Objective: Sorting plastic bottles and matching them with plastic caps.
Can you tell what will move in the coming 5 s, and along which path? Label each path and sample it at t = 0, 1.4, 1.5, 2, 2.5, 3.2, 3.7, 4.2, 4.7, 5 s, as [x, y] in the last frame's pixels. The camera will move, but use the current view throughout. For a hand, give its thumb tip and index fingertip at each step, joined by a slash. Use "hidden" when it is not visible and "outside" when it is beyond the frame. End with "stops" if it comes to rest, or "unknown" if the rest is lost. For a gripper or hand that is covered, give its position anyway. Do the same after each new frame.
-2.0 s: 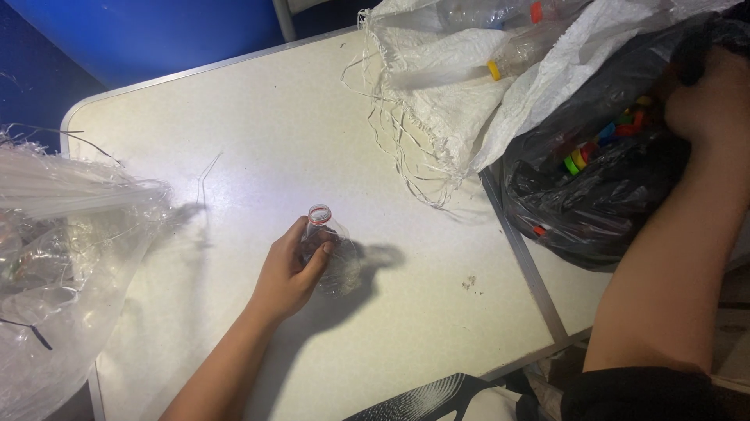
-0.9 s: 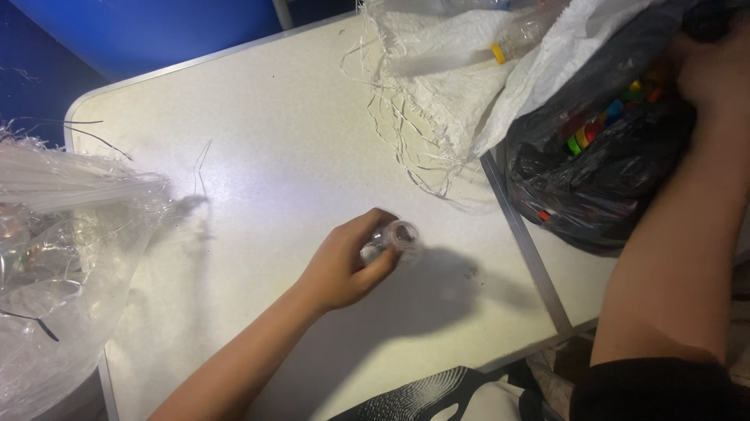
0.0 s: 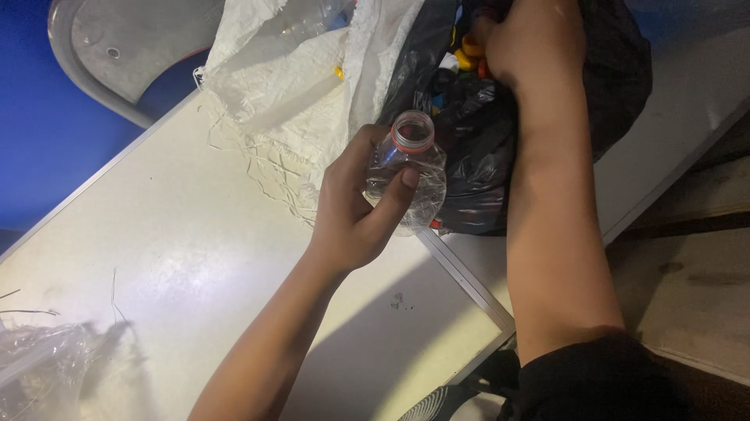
small clear bottle with red neck ring: [407, 175] [420, 212] hidden hidden hidden [340, 240] [254, 287] stops
black plastic bag of caps: [498, 123] [480, 127] [479, 128] [492, 104] [493, 117] [481, 128] [474, 125] [480, 131] [467, 136] [379, 239]
left hand: [413, 173]/[409, 146] [418, 265]/[408, 246] [446, 256]/[441, 217] [490, 180]/[490, 134] [448, 219]/[471, 197] [353, 296]/[356, 283] [414, 249]/[418, 240] [461, 210]/[464, 155] [455, 287]/[462, 271] [400, 315]/[406, 305]
right hand: [478, 19]/[495, 2] outside/[505, 8] outside/[511, 6] outside outside [499, 24]/[510, 19] [483, 36]/[493, 18] [483, 108]/[490, 82] [489, 122]/[492, 91] [497, 113]/[494, 97]

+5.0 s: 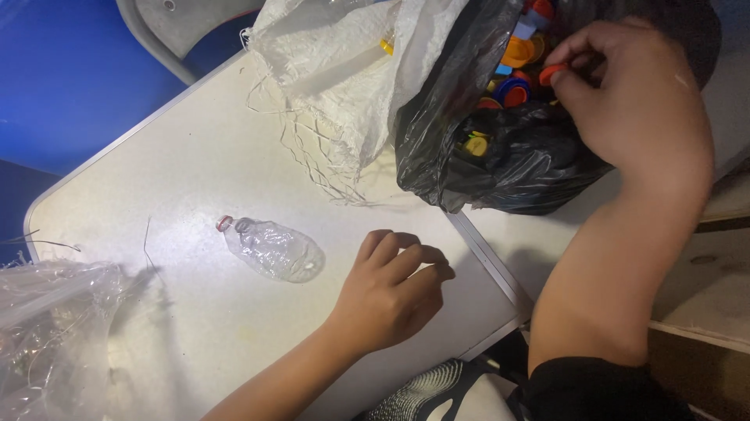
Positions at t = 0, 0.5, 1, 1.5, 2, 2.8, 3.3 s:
small clear bottle with red neck ring: [274, 249] [274, 249] [264, 267] [241, 267] [245, 270] [246, 274] [229, 269]
red bottle cap: [552, 75] [278, 232] [283, 240] [255, 233] [252, 235] [250, 239] [236, 231]
left hand: [432, 289]/[442, 278] [238, 284]/[242, 272] [272, 287]/[242, 256] [241, 306]/[219, 295] [236, 303]/[221, 288] [238, 304]/[224, 292] [229, 298]/[209, 282]
right hand: [562, 82]/[562, 63] [297, 235]/[291, 230] [285, 250]/[270, 233] [264, 246]/[265, 236] [261, 248]/[249, 230] [250, 251]/[254, 235] [264, 225]/[279, 224]

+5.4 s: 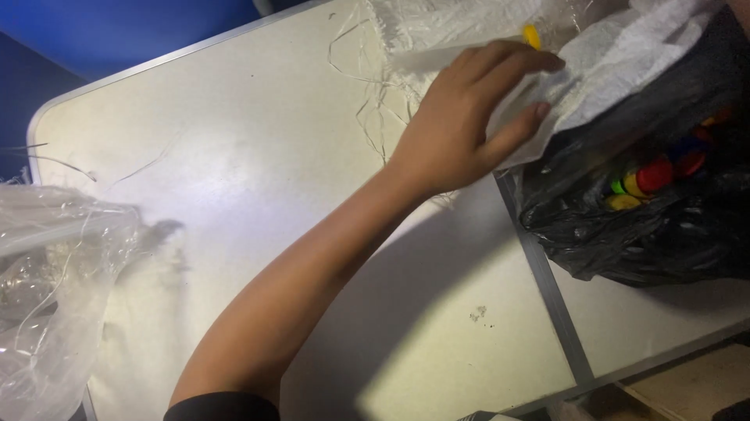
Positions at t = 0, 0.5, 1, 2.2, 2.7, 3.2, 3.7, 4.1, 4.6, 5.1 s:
clear bottle with orange neck ring: hidden hidden hidden hidden outside [201, 193] [296, 202] [297, 212] [294, 217] [305, 233]

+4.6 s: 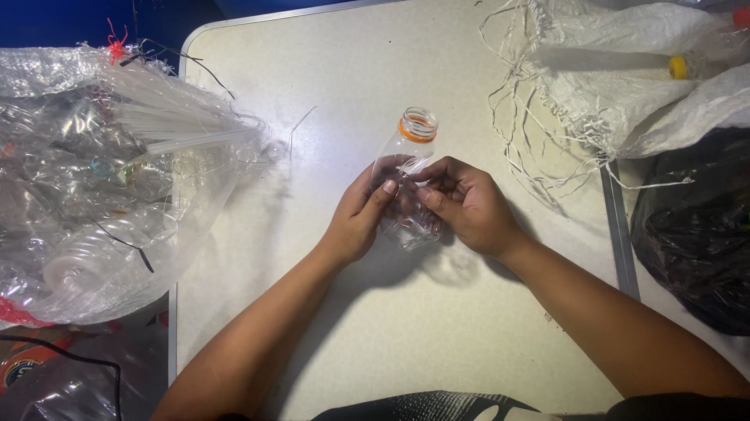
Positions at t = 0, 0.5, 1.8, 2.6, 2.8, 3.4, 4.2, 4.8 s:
clear bottle with orange neck ring: [407, 181] [438, 207] [708, 241] [291, 224] [310, 207] [326, 212] [324, 220] [328, 204]
orange bottle cap: hidden outside outside [383, 142] [383, 151] [366, 172] [371, 188] [367, 179]
left hand: [393, 183]/[408, 161] [407, 202]/[422, 165] [548, 220]/[572, 153] [317, 206]/[352, 158] [317, 200]/[360, 159] [339, 209]/[368, 177] [358, 233]/[373, 184] [367, 236]/[357, 168]
right hand: [426, 194]/[415, 180] [442, 211]/[434, 204] outside [405, 147]/[386, 120] [394, 175]/[391, 127] [392, 198]/[373, 158] [382, 210]/[401, 179] [387, 186]/[405, 194]

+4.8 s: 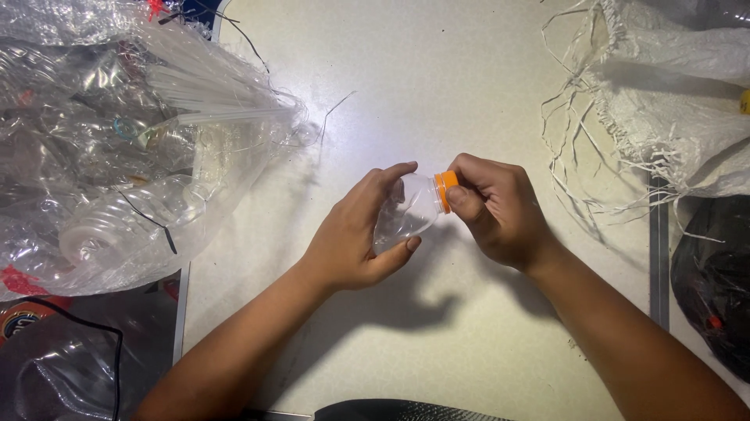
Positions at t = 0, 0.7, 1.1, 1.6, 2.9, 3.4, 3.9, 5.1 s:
clear bottle with orange neck ring: [404, 214] [414, 175] [417, 169] [539, 166] outside outside outside hidden
orange bottle cap: [449, 189] [423, 109] [403, 104] [496, 84] outside outside outside hidden
black plastic bag of caps: [715, 287] [715, 287] [715, 287] [715, 287] outside outside [706, 271] [706, 271]
left hand: [417, 243]/[413, 167] [400, 192]/[383, 134] [403, 194]/[379, 132] [424, 224]/[429, 176] [730, 231]/outside [706, 246]/outside [533, 223]/[570, 200] [382, 183]/[378, 161]
right hand: [449, 193]/[459, 202] [432, 208]/[412, 180] [450, 191]/[437, 181] [519, 182]/[521, 164] outside unknown

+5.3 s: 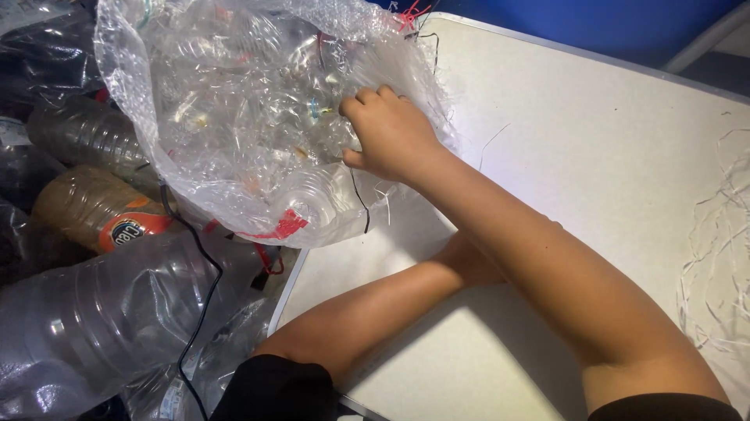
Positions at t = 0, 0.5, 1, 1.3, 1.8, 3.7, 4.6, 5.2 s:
tall clear dented bottle: hidden [384, 109] [586, 214] [575, 230] [643, 219] [629, 220] stops
left hand: [538, 264]/[545, 234] [553, 253]/[547, 248] [575, 241]/[584, 205] [595, 261]/[607, 231] [611, 266]/[617, 213] outside outside outside
right hand: [347, 157]/[347, 116] [419, 129]/[432, 80] [676, 274]/[638, 238] [619, 307]/[608, 262] [645, 269]/[641, 245] unknown

